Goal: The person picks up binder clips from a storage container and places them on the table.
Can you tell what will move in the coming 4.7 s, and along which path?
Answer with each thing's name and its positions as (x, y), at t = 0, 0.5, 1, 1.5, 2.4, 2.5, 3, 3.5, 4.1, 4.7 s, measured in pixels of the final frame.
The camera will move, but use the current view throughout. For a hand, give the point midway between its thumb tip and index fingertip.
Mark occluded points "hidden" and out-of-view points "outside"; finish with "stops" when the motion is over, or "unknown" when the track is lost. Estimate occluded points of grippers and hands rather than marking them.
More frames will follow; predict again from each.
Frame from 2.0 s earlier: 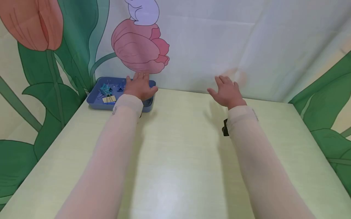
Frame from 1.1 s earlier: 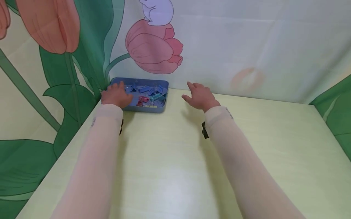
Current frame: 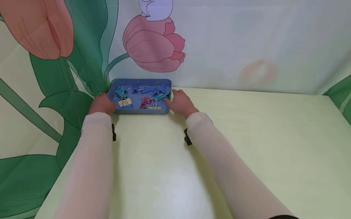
blue plastic tray: (138, 96) (139, 96) (139, 96) (142, 97) (171, 101) (176, 101) (201, 109) (218, 117) (217, 121) (216, 121)
left hand: (112, 101) (112, 105) (112, 102) (114, 102) (139, 106) (143, 107) (164, 114) (179, 120) (178, 121) (179, 116)
right hand: (167, 97) (166, 99) (167, 100) (171, 101) (199, 105) (204, 106) (227, 113) (242, 120) (241, 124) (242, 125)

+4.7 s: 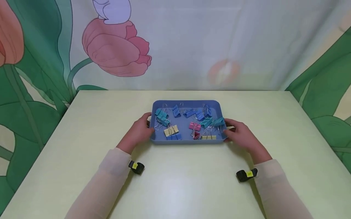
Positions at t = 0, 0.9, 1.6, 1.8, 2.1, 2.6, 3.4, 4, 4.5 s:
right hand: (213, 123) (214, 123) (214, 123) (214, 123) (214, 121) (214, 116) (192, 121) (185, 127) (184, 125)

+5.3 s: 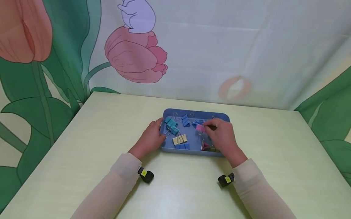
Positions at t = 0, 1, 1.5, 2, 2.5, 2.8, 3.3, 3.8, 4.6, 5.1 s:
pink binder clip: (200, 128) (230, 118) (237, 120) (235, 129) (236, 129) (236, 129) (237, 129) stops
right hand: (197, 124) (224, 118) (230, 121) (226, 128) (228, 130) (229, 129) (227, 129) (224, 125) (215, 128) (210, 134)

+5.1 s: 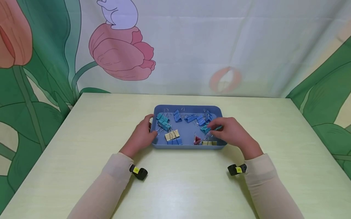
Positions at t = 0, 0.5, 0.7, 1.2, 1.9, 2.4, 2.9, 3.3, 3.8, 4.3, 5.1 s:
yellow binder clip: (210, 143) (210, 143) (209, 143) (209, 142) (206, 136) (207, 126) (219, 117) (229, 117) (236, 119) (235, 126) (232, 133)
right hand: (202, 128) (199, 132) (198, 133) (200, 134) (201, 128) (205, 119) (218, 110) (226, 109) (231, 111) (231, 118) (228, 123)

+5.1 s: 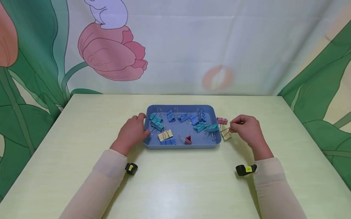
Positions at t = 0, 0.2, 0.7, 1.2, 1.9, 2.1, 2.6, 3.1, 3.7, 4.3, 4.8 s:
right hand: (221, 122) (220, 123) (219, 124) (221, 123) (211, 118) (206, 118) (190, 121) (180, 126) (179, 132) (179, 130) (183, 127)

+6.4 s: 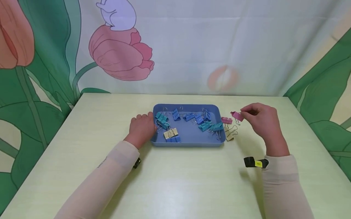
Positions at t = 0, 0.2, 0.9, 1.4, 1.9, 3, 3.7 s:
pink binder clip: (237, 116) (241, 116) (238, 124) (237, 126) (237, 126) (236, 126) hidden
right hand: (230, 112) (231, 115) (229, 123) (228, 125) (229, 125) (224, 118) (206, 125)

